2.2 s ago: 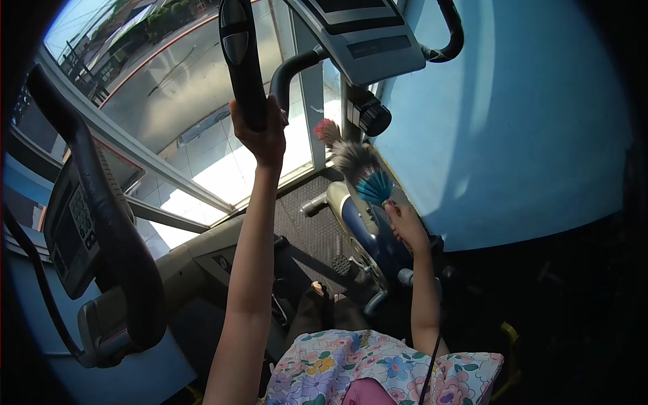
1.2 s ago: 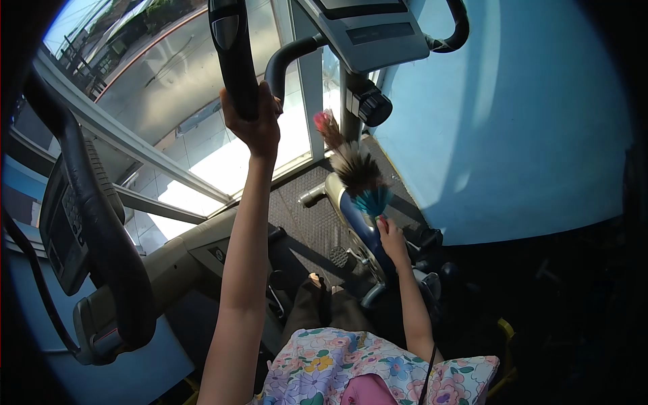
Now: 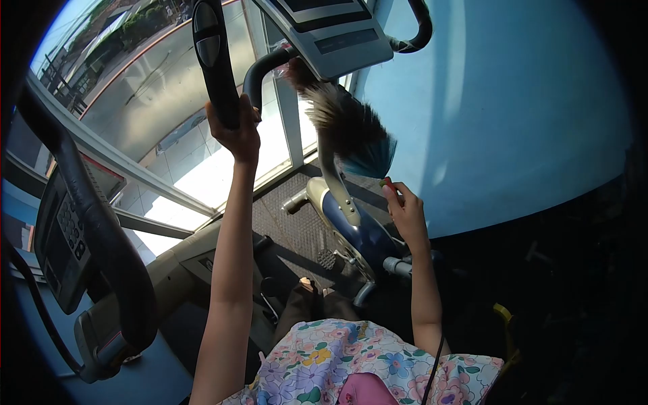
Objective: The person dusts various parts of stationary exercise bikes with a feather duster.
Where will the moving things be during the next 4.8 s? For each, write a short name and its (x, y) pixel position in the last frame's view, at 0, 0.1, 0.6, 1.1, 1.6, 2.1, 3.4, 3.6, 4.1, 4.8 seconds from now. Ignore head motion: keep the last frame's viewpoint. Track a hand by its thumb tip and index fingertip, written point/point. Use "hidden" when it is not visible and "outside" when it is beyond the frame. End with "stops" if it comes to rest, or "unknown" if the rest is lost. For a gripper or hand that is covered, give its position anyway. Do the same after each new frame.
multicolored feather duster: (345, 124) (340, 116) (316, 128) (361, 189) (336, 106) (330, 111) (309, 101) (307, 113) (381, 61) outside
left hand: (246, 94)/(233, 100) (242, 95)/(231, 99) (217, 109)/(232, 106) (220, 104)/(242, 115) (221, 109)/(230, 101) (217, 107)/(233, 101) (219, 110)/(227, 98) (219, 108)/(233, 106) (220, 109)/(238, 110) (222, 107)/(238, 102)
right hand: (386, 189)/(387, 194) (380, 189)/(382, 192) (372, 209)/(378, 203) (437, 283)/(442, 272) (383, 187)/(387, 190) (378, 197)/(382, 196) (379, 173)/(382, 174) (390, 194)/(394, 185) (498, 225)/(497, 207) (482, 67)/(477, 54)

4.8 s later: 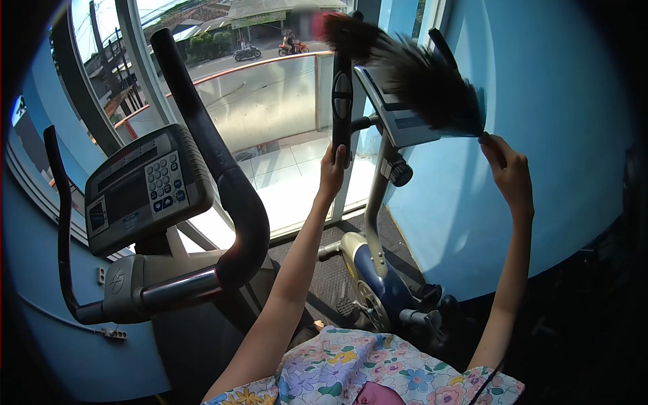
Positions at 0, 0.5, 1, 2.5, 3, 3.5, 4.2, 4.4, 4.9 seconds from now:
multicolored feather duster: (417, 79) (422, 71) (416, 87) (384, 115) (373, 136) (368, 149) (419, 76) (404, 98) (410, 108)
left hand: (342, 146)/(347, 146) (342, 146)/(347, 151) (342, 147)/(347, 151) (346, 131)/(333, 114) (347, 132)/(335, 115) (347, 132)/(334, 115) (347, 133)/(334, 115) (345, 134)/(334, 113) (346, 132)/(334, 109)
right hand: (486, 148)/(486, 142) (486, 145)/(487, 139) (481, 162)/(482, 155) (452, 157)/(452, 152) (446, 156)/(448, 148) (438, 161)/(442, 151) (447, 135)/(451, 138) (433, 158)/(436, 161) (434, 177)/(435, 180)

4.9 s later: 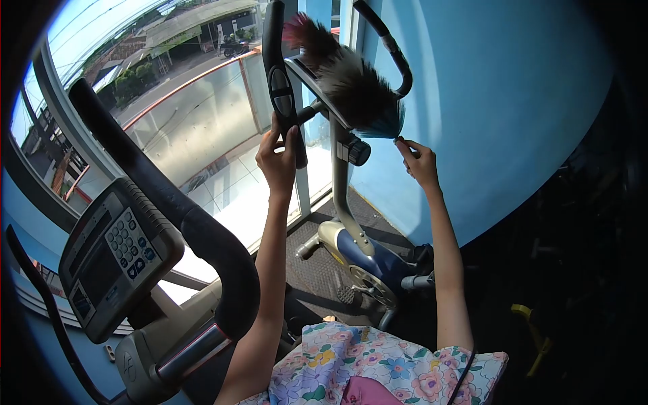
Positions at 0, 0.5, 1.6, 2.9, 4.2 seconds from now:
multicolored feather duster: (352, 85) (391, 103) (390, 153) (399, 118) (428, 85)
left hand: (295, 130)/(275, 109) (341, 121)/(335, 102) (355, 109)/(339, 98) (353, 105)/(332, 104) (347, 109)/(328, 107)
right hand: (397, 147)/(398, 149) (424, 158)/(426, 157) (441, 193)/(441, 188) (416, 164)/(414, 168) (449, 130)/(446, 138)

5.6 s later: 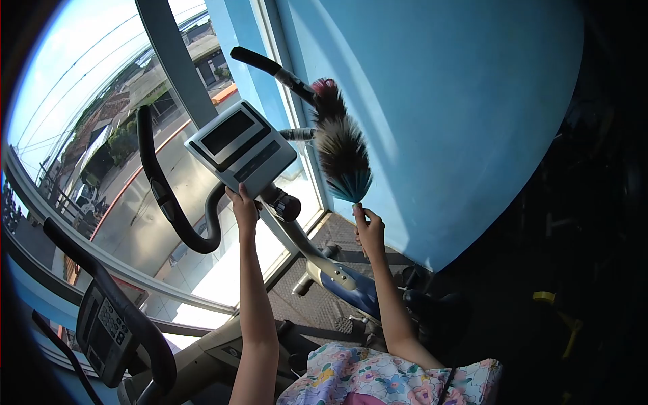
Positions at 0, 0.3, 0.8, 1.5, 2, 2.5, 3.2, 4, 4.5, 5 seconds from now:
multicolored feather duster: (340, 146) (301, 179) (306, 172) (307, 219) (329, 249) (311, 250) (310, 250) (325, 276) (306, 260) (279, 250)
left hand: (241, 182)/(232, 182) (243, 181)/(233, 181) (244, 181)/(233, 183) (223, 219)/(197, 219) (192, 220)/(174, 222) (194, 220)/(175, 222) (193, 219)/(174, 222) (192, 220)/(173, 222) (192, 220)/(172, 222) (190, 225)/(176, 223)
right hand: (357, 207)/(355, 220) (322, 223)/(319, 232) (324, 207)/(324, 212) (343, 273)/(346, 269) (364, 299)/(366, 297) (330, 289)/(332, 290) (322, 281)/(326, 287) (356, 285)/(368, 288) (332, 278)/(341, 280) (279, 289)/(277, 298)

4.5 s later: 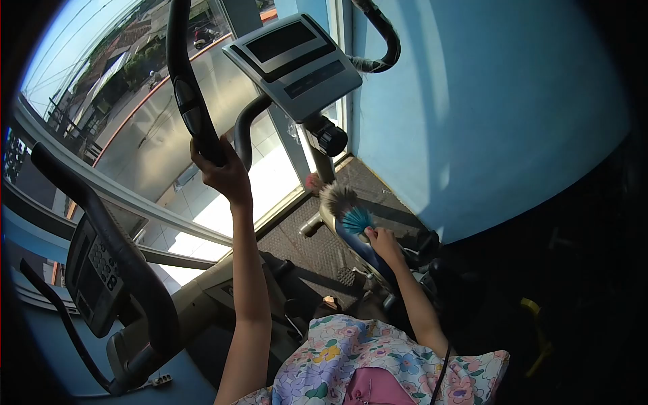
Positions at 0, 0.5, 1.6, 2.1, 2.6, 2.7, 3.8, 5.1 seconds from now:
multicolored feather duster: (340, 204) (310, 188) (313, 180) (335, 215) (345, 231) (340, 236) (380, 255) (381, 210)
left hand: (223, 137)/(195, 137) (219, 143)/(198, 140) (300, 122)/(298, 112) (304, 119)/(296, 113) (335, 189)/(325, 181) (334, 192)/(324, 184) (345, 204)/(331, 201) (352, 209)/(338, 206)
right hand: (366, 230)/(373, 234) (302, 232)/(297, 241) (318, 242)/(318, 248) (328, 269)/(325, 275) (337, 277)/(335, 279) (340, 279)/(339, 282) (375, 293)/(371, 301) (391, 232)/(394, 236)

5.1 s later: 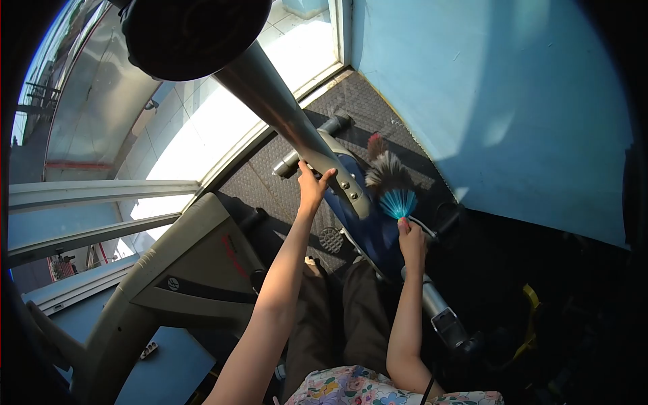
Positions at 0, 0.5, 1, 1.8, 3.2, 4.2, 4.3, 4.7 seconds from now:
multicolored feather duster: (389, 176) (327, 268) (322, 214) (305, 167) (342, 267) (413, 270) (430, 289) (531, 386)
left hand: (334, 170)/(311, 162) (295, 138)/(280, 111) (307, 199)/(309, 178) (306, 197)/(310, 185) (312, 214)/(317, 205) (406, 274)/(408, 251) (394, 326)/(389, 300) (464, 376)/(463, 346)
right hand: (401, 222)/(405, 227) (340, 328)/(344, 330) (307, 275)/(303, 276) (300, 215)/(294, 222) (352, 335)/(354, 333) (393, 329)/(381, 334) (407, 342)/(393, 348) outside

